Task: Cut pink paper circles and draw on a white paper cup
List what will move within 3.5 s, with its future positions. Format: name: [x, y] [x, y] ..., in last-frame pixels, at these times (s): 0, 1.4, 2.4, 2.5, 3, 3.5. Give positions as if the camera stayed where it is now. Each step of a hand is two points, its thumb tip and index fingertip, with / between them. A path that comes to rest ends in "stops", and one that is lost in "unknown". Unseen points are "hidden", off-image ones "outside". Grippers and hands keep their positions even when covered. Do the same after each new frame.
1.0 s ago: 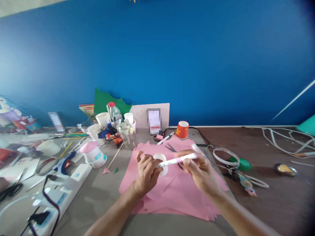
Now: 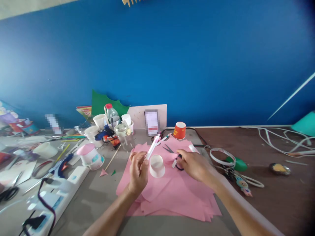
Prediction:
white marker with pink tip: [152, 149] [179, 171] [180, 173] [183, 170] [181, 169] [180, 172]
left hand: [145, 161]/[146, 156] [162, 167]/[159, 155] [159, 163]/[157, 150] [158, 162]/[154, 147] [163, 168]/[156, 153] [166, 176]/[157, 149]
right hand: [180, 159]/[176, 158] [172, 169]/[171, 153] [175, 172]/[172, 155] [178, 172]/[173, 153] [171, 165]/[168, 161] [171, 166]/[168, 163]

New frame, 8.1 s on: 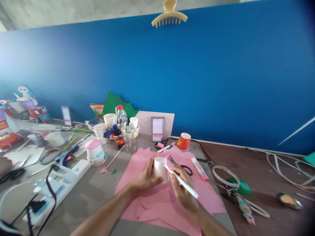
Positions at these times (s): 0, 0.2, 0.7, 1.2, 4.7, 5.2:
white marker with pink tip: [182, 182] [182, 181] [183, 179] [183, 177] [185, 177] [186, 177]

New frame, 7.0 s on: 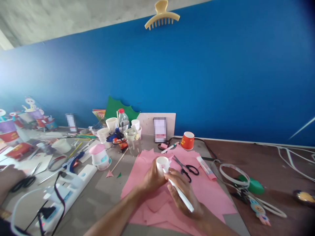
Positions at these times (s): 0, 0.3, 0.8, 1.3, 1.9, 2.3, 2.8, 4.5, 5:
white marker with pink tip: [178, 191] [178, 191] [178, 190] [187, 179] [183, 187] [182, 186] [181, 186] [185, 183] [185, 180]
right hand: [171, 184]/[164, 175] [171, 184]/[165, 175] [171, 183]/[164, 174] [180, 174]/[175, 165] [175, 179]/[169, 172] [174, 179]/[168, 171] [174, 179]/[167, 170] [177, 176]/[171, 170] [179, 174]/[173, 168]

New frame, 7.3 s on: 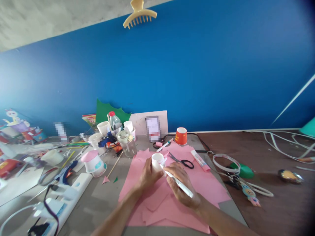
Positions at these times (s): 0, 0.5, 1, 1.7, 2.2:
right hand: [170, 176]/[163, 171] [171, 173]/[165, 168] [170, 174]/[164, 169] [168, 172]/[164, 163] [169, 178]/[162, 166]

